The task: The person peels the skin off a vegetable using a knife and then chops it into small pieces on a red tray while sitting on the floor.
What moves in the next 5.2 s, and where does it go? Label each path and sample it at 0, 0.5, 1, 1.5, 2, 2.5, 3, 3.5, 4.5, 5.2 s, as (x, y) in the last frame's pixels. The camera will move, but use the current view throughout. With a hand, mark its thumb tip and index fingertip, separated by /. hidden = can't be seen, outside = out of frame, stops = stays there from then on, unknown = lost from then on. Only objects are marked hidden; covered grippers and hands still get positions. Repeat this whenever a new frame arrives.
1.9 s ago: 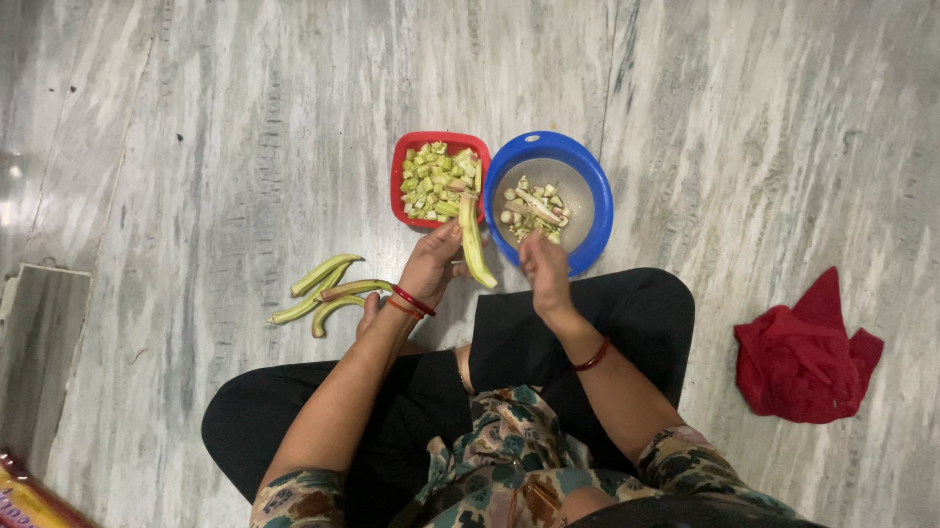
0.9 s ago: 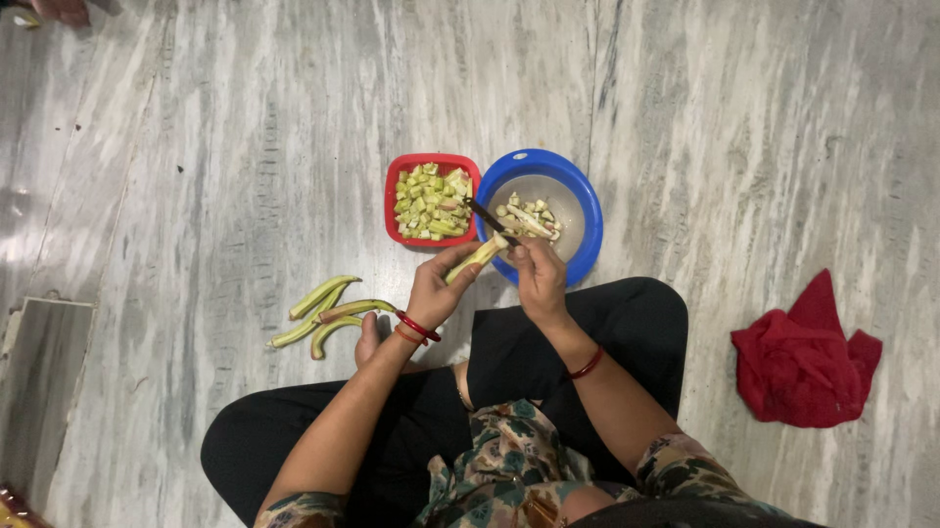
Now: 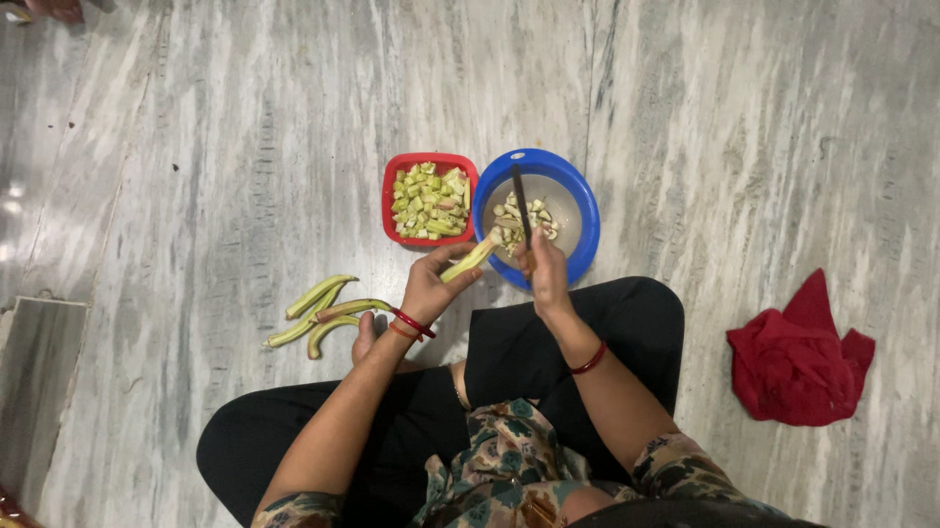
dark-bladed kitchen knife: (524, 220) (500, 233) (481, 238) (461, 234) (440, 240) (449, 244) (450, 257) (452, 262) (459, 168) (435, 177)
pale green okra pod: (468, 261) (473, 261) (471, 263) (469, 252) (470, 240) (484, 240) (487, 253) (489, 255) (405, 194) (412, 215)
left hand: (478, 272)/(473, 246) (480, 275)/(478, 249) (479, 276)/(474, 248) (475, 263)/(468, 244) (473, 254)/(468, 236) (474, 263)/(467, 229) (476, 268)/(465, 227) (474, 271)/(461, 226) (389, 209)/(382, 192) (397, 230)/(391, 214)
right hand: (545, 228)/(522, 255) (515, 247)/(509, 242) (497, 258)/(489, 258) (476, 266)/(469, 267) (453, 283)/(445, 280) (474, 271)/(471, 277) (486, 267)/(476, 255) (486, 267)/(477, 256) (475, 199)/(471, 206) (443, 205)/(453, 219)

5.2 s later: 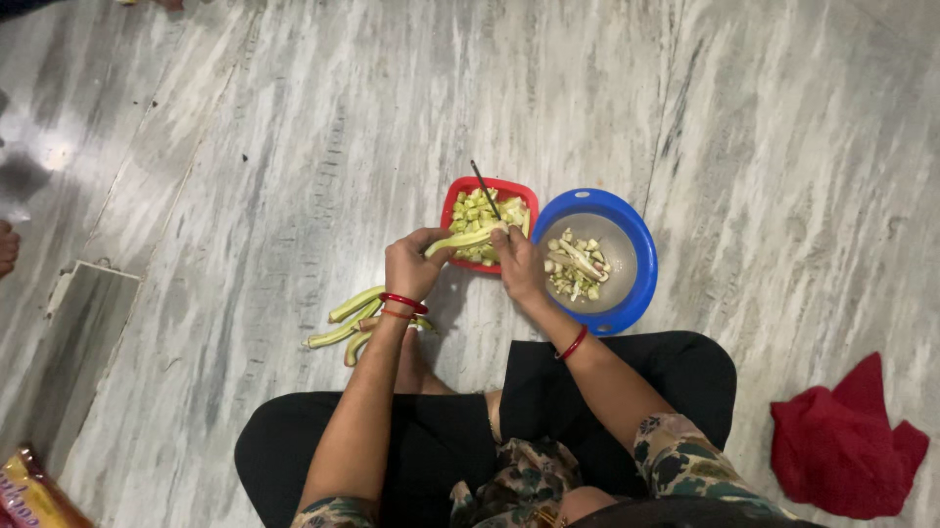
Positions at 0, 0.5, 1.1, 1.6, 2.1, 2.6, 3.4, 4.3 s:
dark-bladed kitchen knife: (492, 204) (484, 209) (479, 213) (475, 214) (479, 216) (480, 226) (478, 218) (468, 215)
left hand: (450, 250)/(446, 234) (450, 250)/(448, 236) (456, 253)/(452, 237) (461, 252)/(456, 237) (465, 252)/(462, 237) stops
right hand: (496, 231)/(502, 246) (488, 236)/(492, 249) (488, 238)/(488, 250) (484, 239)/(487, 249) (484, 239)/(484, 253) (482, 237)/(487, 263) (478, 243)/(487, 258) (483, 240)/(472, 249)

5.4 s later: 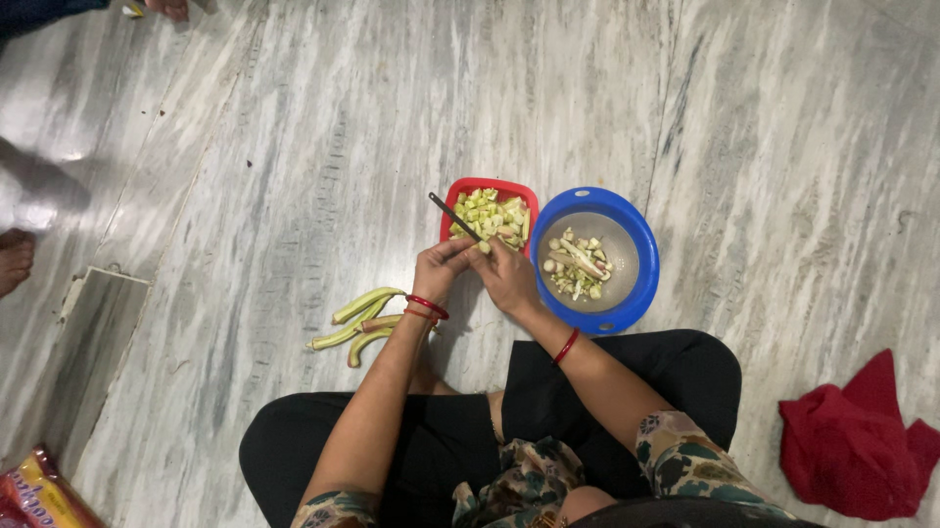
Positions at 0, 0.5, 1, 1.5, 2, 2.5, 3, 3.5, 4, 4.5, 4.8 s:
dark-bladed kitchen knife: (466, 227) (461, 231) (498, 226) (507, 242) (513, 226) (513, 225) (520, 163) (498, 155) (482, 176) (577, 214) (548, 229)
pale green okra pod: (364, 301) (364, 301) (364, 301) (364, 301) (364, 301) (364, 301) (364, 301) (364, 301) (364, 301) (388, 249) (492, 276)
left hand: (470, 253)/(473, 242) (462, 251)/(460, 235) (419, 235)/(410, 217) (357, 218)/(349, 203) (358, 219)/(353, 205) (406, 238)/(398, 224) (440, 246)/(437, 239) (433, 242)/(429, 235) (366, 259)/(368, 256) (392, 246)/(390, 239) (496, 266)/(502, 254)
right hand: (470, 250)/(481, 253) (480, 245)/(482, 266) (520, 239)/(526, 235) (532, 246)/(535, 241) (534, 234)/(540, 232) (532, 235)/(539, 233) (532, 190)/(542, 183) (518, 165)/(521, 163) (500, 207)/(508, 186) (579, 246)/(580, 246) (561, 264)/(553, 262)

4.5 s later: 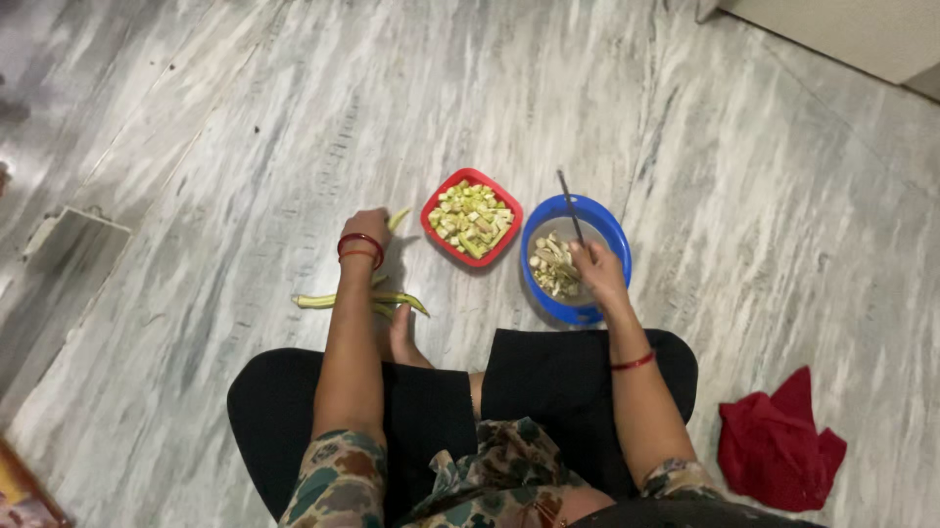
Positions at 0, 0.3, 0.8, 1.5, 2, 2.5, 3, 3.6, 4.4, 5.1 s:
dark-bladed kitchen knife: (573, 217) (545, 228) (531, 237) (569, 255) (566, 226) (566, 231) (580, 231) (576, 236) (514, 239) (509, 237)
pale green okra pod: (389, 229) (510, 256) (543, 282) (552, 238) (554, 243) (549, 245) (553, 241) (567, 242) (555, 245) (557, 241)
left hand: (388, 229)/(385, 223) (499, 254)/(503, 244) (532, 284)/(532, 269) (514, 247)/(507, 239) (521, 260)/(517, 244) (525, 265)/(524, 248) (519, 260)/(520, 245) (527, 265)/(529, 248) (527, 268)/(525, 247) (520, 266)/(519, 241)
right hand: (572, 246)/(571, 248) (554, 262)/(545, 261) (541, 266)/(539, 273) (592, 253)/(561, 259) (569, 253)/(551, 261) (567, 254)/(547, 267) (590, 252)/(562, 263) (577, 259)/(569, 251) (524, 271)/(517, 261) (525, 267)/(520, 259)

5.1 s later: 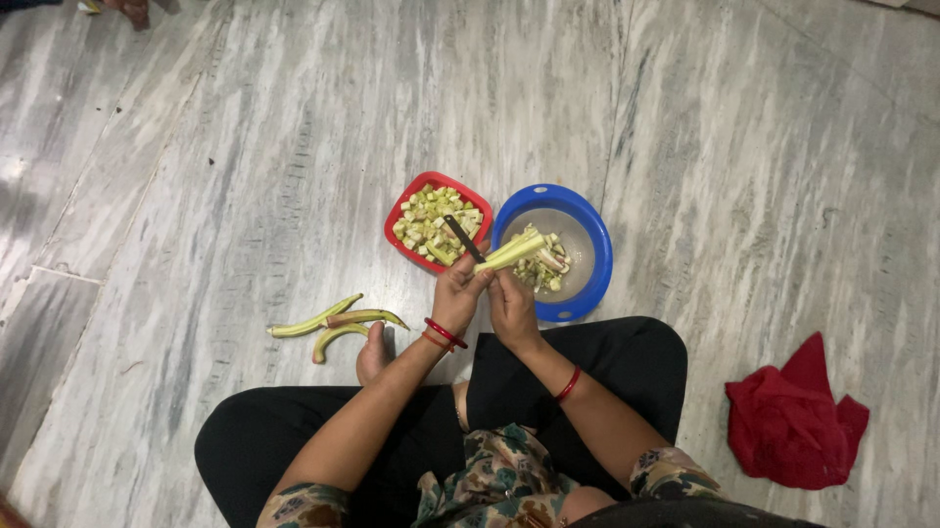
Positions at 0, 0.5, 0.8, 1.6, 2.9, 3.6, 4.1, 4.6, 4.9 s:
dark-bladed kitchen knife: (472, 246) (465, 253) (465, 257) (510, 214) (438, 210) (438, 217) hidden hidden hidden
pale green okra pod: (510, 254) (507, 252) (511, 254) (408, 229) (435, 245) stops
left hand: (491, 272)/(488, 246) (489, 272)/(485, 244) (491, 274)/(489, 243) (392, 248)/(390, 231) (426, 256)/(427, 240) (432, 257)/(430, 243) (435, 258)/(429, 246) (434, 254)/(429, 240) (434, 253)/(425, 235)
right hand: (491, 276)/(486, 268) (492, 276)/(489, 268) (500, 275)/(498, 262) (519, 245)/(509, 244) (458, 232)/(442, 240) (453, 234)/(439, 246) (448, 237)/(452, 261) (446, 234)/(447, 259) (449, 235)/(442, 255)

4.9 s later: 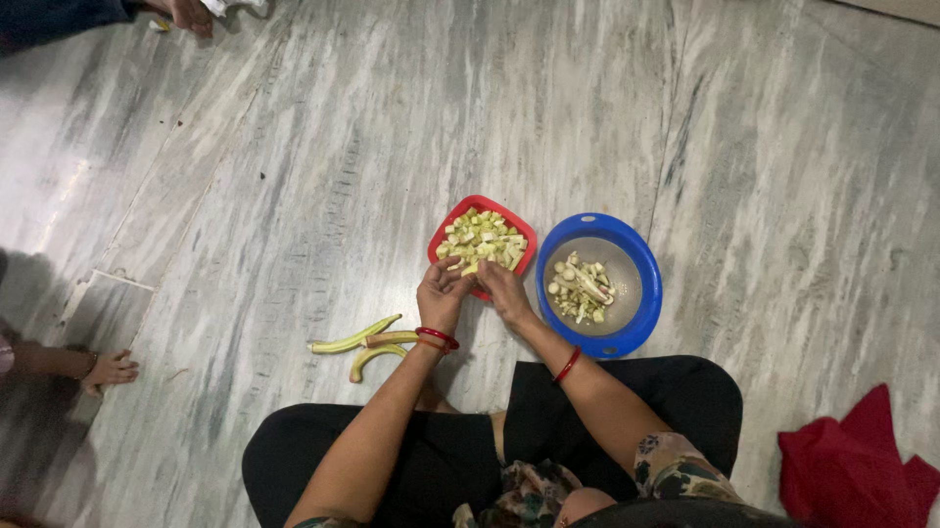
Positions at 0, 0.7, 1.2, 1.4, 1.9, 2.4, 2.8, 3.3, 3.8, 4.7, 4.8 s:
dark-bladed kitchen knife: hidden hidden hidden hidden (501, 222) (536, 237) (563, 249) (579, 260) (559, 231) (486, 297) (493, 285)
red square plastic tray: (482, 246) (482, 246) (482, 246) (482, 246) (482, 246) (482, 246) (503, 210) (513, 212) (488, 204) (439, 285) (438, 276)
long slender okra pod: (357, 339) (357, 339) (357, 339) (357, 339) (344, 331) (405, 254) (459, 224) (468, 232) (422, 188) (374, 274) (374, 275)
left hand: (470, 277)/(461, 259) (477, 276)/(462, 256) (418, 244)/(410, 230) (388, 242)/(377, 228) (377, 303)/(375, 301) (403, 256)/(401, 242) (469, 207)/(448, 202) (505, 218)/(484, 228) (444, 188)/(435, 188) (393, 273)/(386, 275) (394, 275)/(390, 281)
right hand: (485, 261)/(477, 280) (487, 265)/(477, 282) (499, 260)/(487, 277) (474, 277)/(474, 286) (496, 251)/(491, 248) (544, 259)/(549, 257) (567, 274)/(570, 257) (597, 287)/(590, 267) (554, 270)/(573, 254) (498, 331)/(508, 315) (499, 316)/(510, 300)

